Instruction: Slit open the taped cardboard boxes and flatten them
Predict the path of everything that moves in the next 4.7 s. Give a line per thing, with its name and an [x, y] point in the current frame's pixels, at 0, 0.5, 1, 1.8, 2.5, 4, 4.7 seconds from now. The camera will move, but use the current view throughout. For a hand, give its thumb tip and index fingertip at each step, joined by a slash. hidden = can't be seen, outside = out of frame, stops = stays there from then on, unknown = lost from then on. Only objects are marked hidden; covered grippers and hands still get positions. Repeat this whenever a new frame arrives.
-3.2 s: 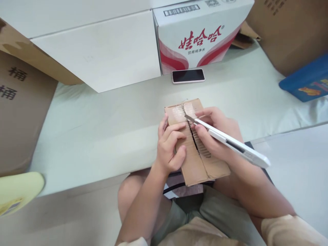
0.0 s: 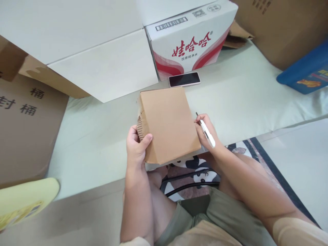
small brown cardboard box: [169, 125] [143, 98] [164, 107] [163, 108] [163, 108] [166, 107] [169, 107]
white utility knife: [207, 132] [210, 129] [239, 135] [222, 136] [220, 132] [220, 133] [223, 133]
left hand: [151, 134]/[141, 130] [152, 133]/[148, 132] [166, 133]/[171, 127] [163, 134]/[172, 131] stops
right hand: [192, 125]/[196, 122] [198, 117]/[203, 117] [227, 121]/[222, 113] [192, 129]/[200, 130] [192, 130]/[200, 131] [193, 130]/[199, 132] [196, 129]/[203, 131]

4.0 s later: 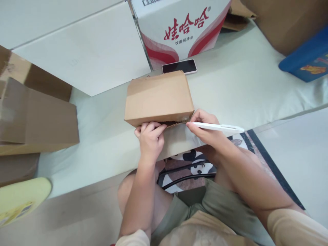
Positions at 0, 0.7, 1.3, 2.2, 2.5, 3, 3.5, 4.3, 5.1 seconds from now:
small brown cardboard box: [159, 100] [162, 99] [151, 98] [140, 86] [137, 88] [159, 110] [160, 107] [168, 97] [173, 97]
white utility knife: [215, 127] [219, 127] [225, 122] [218, 126] [208, 125] [217, 121] [214, 120] [214, 120] [226, 119]
left hand: [158, 130]/[167, 128] [158, 129]/[166, 127] [153, 128]/[160, 127] [134, 126]/[127, 124] [132, 131]/[125, 118] [132, 123]/[132, 121] [129, 130]/[143, 120] [161, 133]/[157, 127] [158, 131]/[154, 140]
right hand: [187, 124]/[194, 126] [191, 122]/[198, 125] [198, 118]/[205, 121] [199, 106]/[199, 108] [190, 115]/[192, 113] [194, 115]/[205, 109] [198, 110]/[208, 107] [200, 109]/[209, 107] [212, 103]/[216, 104]

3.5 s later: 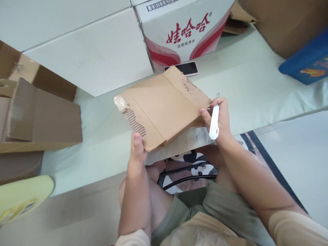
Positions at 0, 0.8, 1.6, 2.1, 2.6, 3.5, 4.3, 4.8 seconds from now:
small brown cardboard box: [163, 107] [170, 98] [175, 97] [174, 95] [165, 95] [129, 85] [154, 95] [157, 97]
white utility knife: [215, 120] [215, 120] [227, 119] [233, 120] [231, 118] [214, 121] [213, 123] [212, 123]
left hand: [133, 129]/[146, 120] [163, 133]/[159, 127] [160, 131]/[156, 140] [148, 128]/[145, 134] [120, 135]/[130, 122] [106, 125]/[116, 115] [114, 136]/[126, 122] [115, 135]/[127, 124]
right hand: [199, 111]/[210, 108] [202, 109]/[210, 108] [213, 104]/[217, 105] [218, 103]/[222, 103] [214, 104]/[218, 104] [197, 111]/[203, 109] [195, 115]/[200, 111] [194, 116]/[200, 111]

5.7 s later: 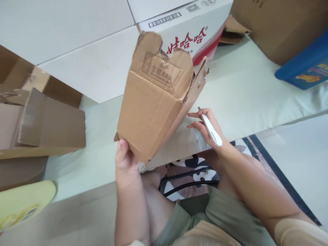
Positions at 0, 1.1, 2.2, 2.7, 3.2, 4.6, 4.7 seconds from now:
small brown cardboard box: [157, 103] [152, 98] [135, 94] [162, 97] [157, 101] [176, 114] [173, 114]
white utility knife: [211, 128] [210, 127] [207, 127] [215, 130] [228, 135] [235, 125] [233, 125]
left hand: [119, 140]/[130, 128] [115, 136]/[123, 126] [102, 135]/[109, 131] [105, 136]/[113, 135] [110, 133]/[118, 134] [123, 132]/[120, 137] [123, 132]/[118, 137]

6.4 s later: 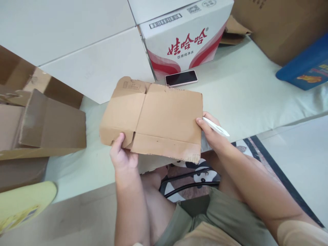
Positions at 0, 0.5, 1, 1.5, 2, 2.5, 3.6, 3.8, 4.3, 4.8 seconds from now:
small brown cardboard box: [154, 120] [152, 122] [153, 124] [153, 123] [153, 124] [153, 124] [154, 125] [157, 125] [159, 112] [164, 115]
white utility knife: [215, 126] [213, 128] [213, 128] [213, 128] [213, 128] [213, 128] [213, 128] [214, 128] [216, 129] [231, 124]
left hand: [123, 132]/[120, 129] [122, 132]/[120, 128] [123, 133]/[119, 128] [123, 132]/[120, 128] [123, 133]/[120, 128] [123, 133]/[120, 128] [124, 133]/[121, 126] [128, 132]/[124, 126] [130, 132]/[127, 128] [133, 131]/[128, 127]
right hand: [196, 118]/[197, 122] [194, 120]/[194, 124] [194, 120]/[194, 125] [194, 120]/[194, 124] [194, 121]/[194, 125] [194, 121]/[194, 125] [194, 121]/[195, 125] [195, 120]/[195, 123] [198, 119]/[199, 119] [209, 110]/[214, 121]

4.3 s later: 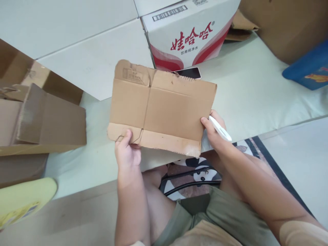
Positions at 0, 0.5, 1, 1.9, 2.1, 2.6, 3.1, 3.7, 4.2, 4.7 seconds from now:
small brown cardboard box: [161, 109] [166, 112] [159, 112] [160, 120] [161, 119] [161, 122] stops
white utility knife: [219, 128] [235, 123] [224, 126] stops
right hand: [201, 118]/[201, 118] [213, 108]/[217, 120] [200, 116]/[200, 122] [197, 119]/[193, 122] [198, 118]/[194, 122] [197, 118]/[194, 124] stops

